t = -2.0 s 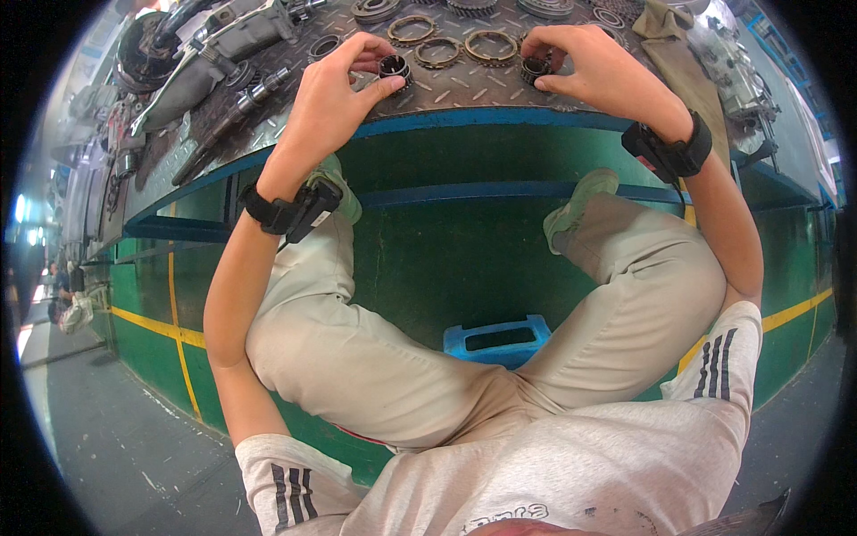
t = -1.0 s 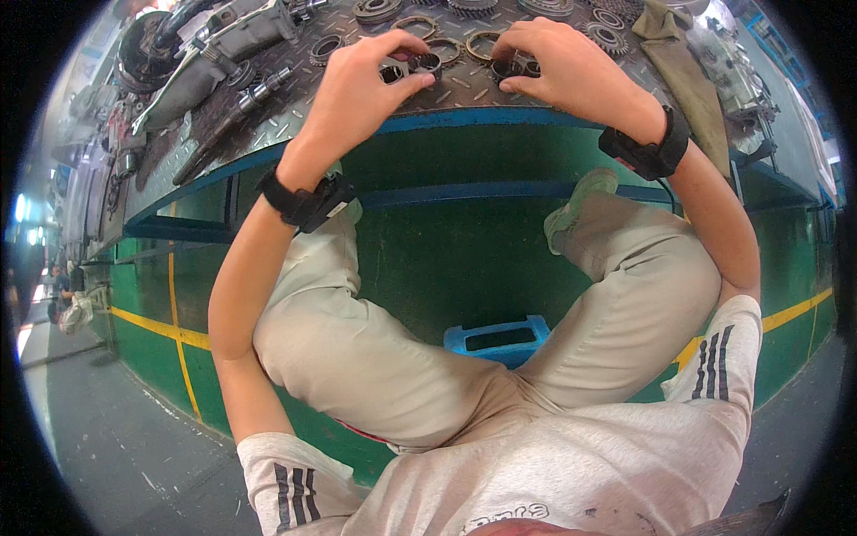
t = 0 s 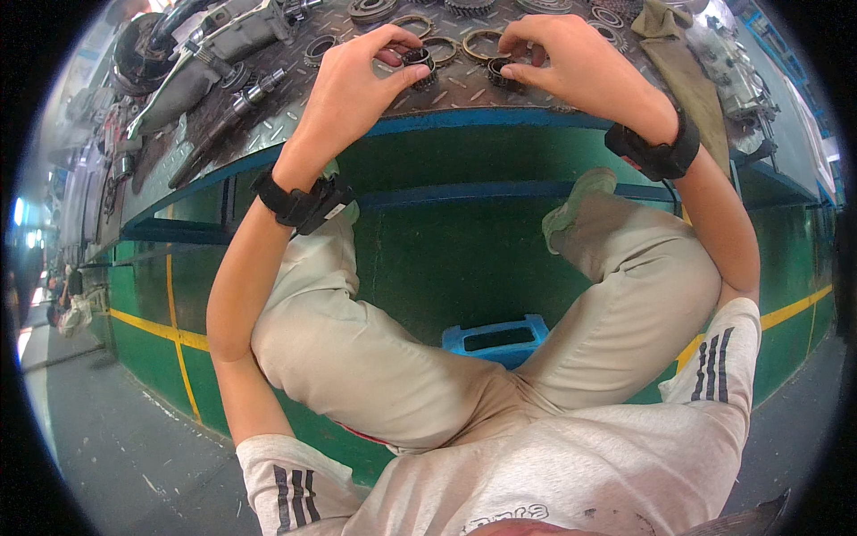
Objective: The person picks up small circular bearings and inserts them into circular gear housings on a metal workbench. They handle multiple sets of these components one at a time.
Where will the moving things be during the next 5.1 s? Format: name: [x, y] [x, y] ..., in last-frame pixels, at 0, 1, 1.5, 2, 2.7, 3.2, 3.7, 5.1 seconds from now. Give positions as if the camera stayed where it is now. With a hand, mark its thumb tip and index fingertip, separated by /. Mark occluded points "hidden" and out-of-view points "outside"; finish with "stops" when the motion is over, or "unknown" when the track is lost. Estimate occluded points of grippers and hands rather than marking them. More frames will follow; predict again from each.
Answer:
large needle roller bearing cage: [422, 75] [417, 75] [419, 48] [449, 65] [444, 61] [415, 85] stops
small needle roller bearing: [416, 58] [416, 70] [413, 75] [413, 75] [413, 75] [394, 49] [445, 56] [447, 77]
large needle roller bearing cage: [503, 74] [503, 72] [489, 49] [488, 73] stops
small needle roller bearing: [512, 59] [502, 67] [504, 73] [504, 73] [508, 67] [517, 53] [493, 62] [488, 75]
left hand: [425, 73]/[415, 42] [418, 86]/[416, 53] [426, 66]/[415, 25] [450, 77]/[446, 49] [445, 73]/[437, 53] [411, 64]/[411, 35] [456, 70]/[458, 29] [436, 89]/[439, 46]
right hand: [509, 68]/[505, 44] [509, 80]/[497, 51] [500, 60]/[494, 35] [494, 82]/[485, 52] [515, 75]/[500, 45] [520, 62]/[505, 38] [497, 65]/[480, 40] [503, 70]/[496, 45]

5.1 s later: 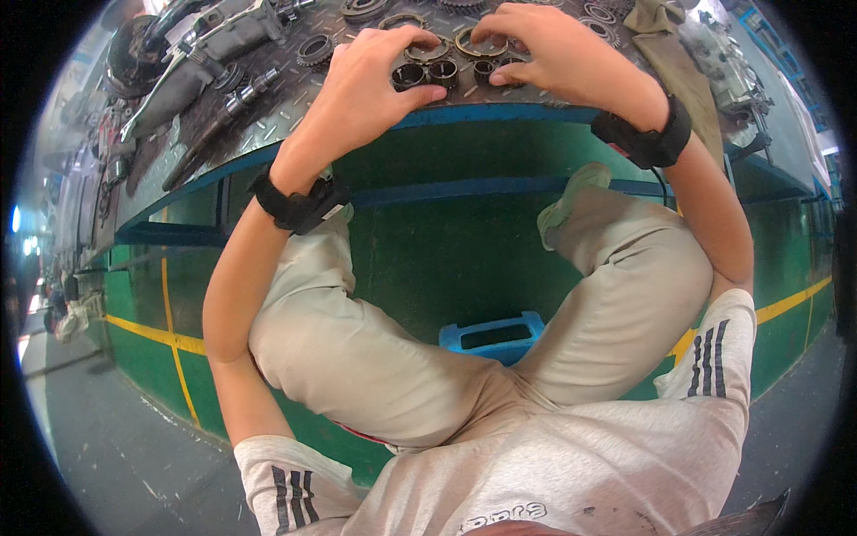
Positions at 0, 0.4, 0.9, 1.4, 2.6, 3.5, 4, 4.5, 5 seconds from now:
large needle roller bearing cage: [408, 78] [408, 78] [408, 78] [412, 79] [394, 66] [435, 76] [435, 76] [435, 76] [432, 55]
small needle roller bearing: [443, 74] [414, 41] [404, 62] [410, 73] [403, 88] [392, 58] [426, 57] [430, 62] [437, 80]
large needle roller bearing cage: [512, 70] [512, 70] [512, 70] [519, 70] [497, 62] [503, 77] [503, 77] [503, 77] [494, 39]
small needle roller bearing: [485, 71] [503, 40] [521, 61] [517, 66] [517, 69] [525, 44] [514, 56] [503, 67] [500, 75]
left hand: [432, 86]/[435, 43] [420, 61]/[422, 28] [406, 79]/[408, 44] [409, 92]/[413, 44] [393, 79]/[392, 45] [399, 85]/[410, 46] [433, 77]/[438, 39] [433, 83]/[444, 40] [433, 71]/[444, 23]
right hand: [500, 66]/[492, 42] [511, 60]/[502, 37] [531, 75]/[522, 51] [523, 80]/[511, 47] [502, 82]/[498, 52] [535, 60]/[527, 45] [515, 72]/[510, 54] [509, 84]/[498, 53] [504, 56]/[505, 33]

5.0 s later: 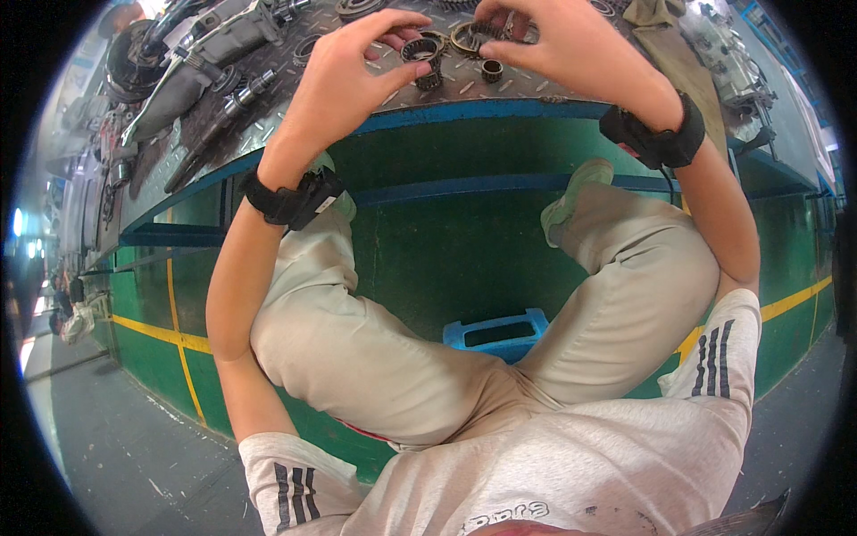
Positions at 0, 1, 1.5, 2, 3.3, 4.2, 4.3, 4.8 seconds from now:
large needle roller bearing cage: [422, 54] [402, 78] [402, 78] [400, 79] [431, 70] [427, 72] [422, 73] [370, 65]
small needle roller bearing: [428, 78] [431, 70] [393, 60] [401, 75] [387, 53] [427, 67] [422, 68] [416, 80]
large needle roller bearing cage: [485, 35] [516, 65] [516, 65] [519, 63] [478, 70] [478, 72] [478, 72] [509, 45]
small needle roller bearing: [491, 71] [492, 69] [521, 47] [518, 59] [515, 46] [478, 66] stops
left hand: [424, 69]/[433, 20] [431, 82]/[431, 47] [398, 76]/[398, 44] [403, 93]/[411, 45] [401, 70]/[400, 33] [433, 91]/[445, 40] [425, 88]/[438, 40] [380, 74]/[384, 35]
right hand: [495, 51]/[496, 28] [498, 79]/[496, 55] [524, 59]/[522, 41] [522, 75]/[510, 42] [520, 71]/[517, 52] [487, 82]/[472, 47] [488, 80]/[473, 45] [512, 54]/[504, 24]

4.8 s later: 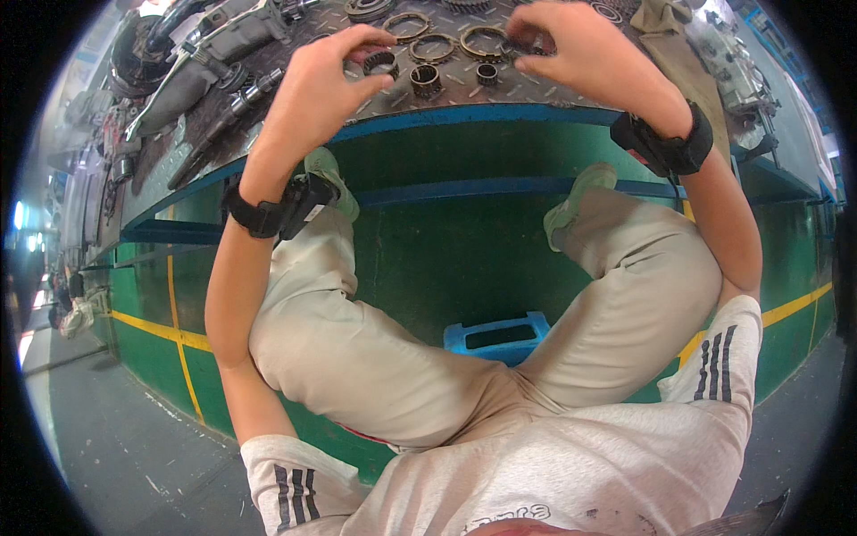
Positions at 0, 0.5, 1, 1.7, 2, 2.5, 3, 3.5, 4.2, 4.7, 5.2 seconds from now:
large needle roller bearing cage: [380, 66] [403, 78] [403, 78] [386, 66] [418, 49] [434, 75] [434, 75] [436, 54] [404, 77] stops
small needle roller bearing: [426, 82] [433, 73] [392, 62] [399, 89] [399, 89] [396, 79] [428, 57] [442, 81] [443, 72] [393, 60] [407, 72]
large needle roller bearing cage: [520, 50] [518, 72] [518, 72] [525, 53] [491, 46] [488, 75] [488, 75] [481, 49] [515, 67] stops
small needle roller bearing: [487, 74] [488, 72] [532, 53] [520, 71] [521, 69] [524, 67] [494, 53] [484, 77] [486, 71] [516, 58] [514, 62]
left hand: [390, 75]/[395, 36] [428, 88]/[432, 52] [393, 75]/[391, 42] [384, 83]/[393, 36] [418, 67]/[422, 21] [399, 91]/[405, 48] [435, 71]/[437, 36] [441, 74]/[443, 24] [435, 84]/[437, 44] [394, 71]/[393, 40] [406, 89]/[409, 47]
right hand: [522, 59]/[514, 29] [503, 86]/[490, 57] [534, 67]/[535, 49] [527, 73]/[530, 53] [494, 66]/[494, 37] [526, 81]/[517, 56] [495, 70]/[479, 42] [485, 71]/[464, 34] [497, 85]/[480, 59] [524, 62]/[522, 43] [518, 72]/[509, 43]

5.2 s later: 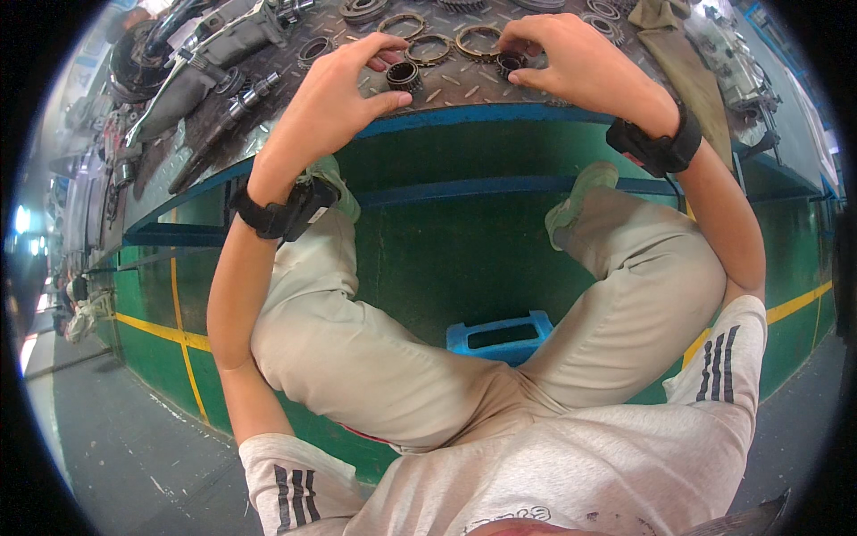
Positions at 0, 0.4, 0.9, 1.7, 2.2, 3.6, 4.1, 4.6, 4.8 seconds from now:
large needle roller bearing cage: [403, 79] [381, 25] [442, 74] [442, 74] [443, 73] [419, 85] [419, 85] [417, 80] [407, 75]
small needle roller bearing: [402, 74] [406, 82] [403, 78] [434, 56] [443, 68] [405, 64] [417, 66] [416, 75] [411, 91]
large needle roller bearing cage: [512, 66] [499, 19] [482, 74] [482, 74] [481, 72] [510, 71] stops
small needle roller bearing: [510, 62] [510, 68] [510, 65] [483, 65] [481, 68] [513, 51] [509, 64] [511, 65] [509, 76]
left hand: [402, 91]/[404, 48] [392, 47]/[377, 3] [416, 91]/[418, 54] [445, 75]/[433, 47] [449, 85]/[448, 34] [406, 76]/[401, 42] [411, 77]/[410, 48] [414, 93]/[420, 44] [404, 93]/[408, 42]
right hand: [515, 72]/[506, 42] [498, 38]/[504, 8] [511, 76]/[510, 49] [492, 87]/[485, 57] [489, 81]/[469, 46] [522, 66]/[525, 45] [520, 73]/[522, 49] [523, 85]/[511, 54] [518, 80]/[506, 50]

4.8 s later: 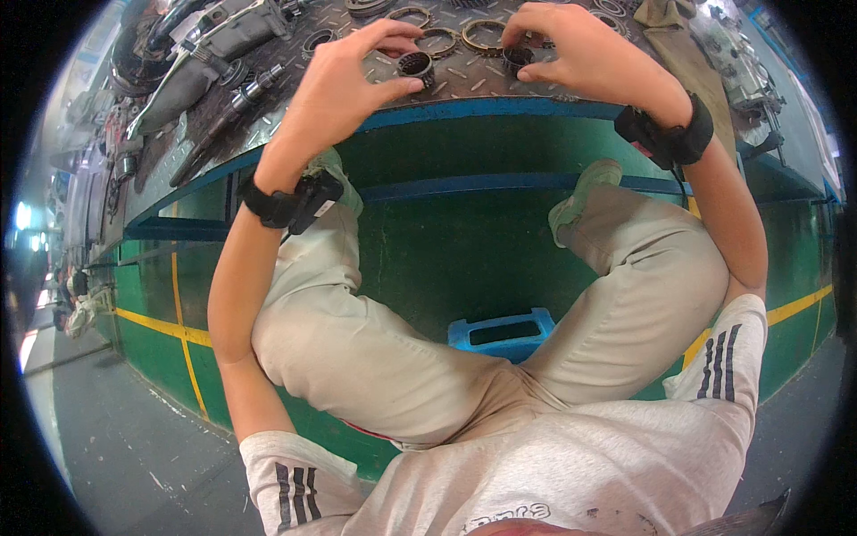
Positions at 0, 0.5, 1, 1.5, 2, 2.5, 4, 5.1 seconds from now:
large needle roller bearing cage: [415, 67] [433, 46] [451, 68] [451, 68] [451, 68] [449, 59] [419, 76] [443, 63]
small needle roller bearing: [419, 80] [419, 80] [412, 69] [440, 50] [437, 49] [449, 71] [417, 65] [412, 68]
large needle roller bearing cage: [518, 59] [495, 47] [486, 69] [486, 69] [486, 69] [487, 57] [512, 67] [484, 66]
small needle roller bearing: [518, 68] [518, 68] [519, 61] [492, 52] [487, 60] [487, 73] [512, 58] [519, 63]
left hand: [412, 85]/[416, 34] [435, 63]/[433, 19] [419, 81]/[426, 36] [458, 67]/[462, 21] [454, 69]/[459, 35] [451, 72]/[459, 32] [420, 75]/[430, 29] [450, 79]/[455, 30]
right hand: [527, 74]/[515, 44] [500, 65]/[495, 38] [523, 73]/[512, 48] [499, 65]/[483, 40] [497, 78]/[490, 52] [498, 58]/[483, 32] [528, 70]/[522, 41] [501, 77]/[489, 51]

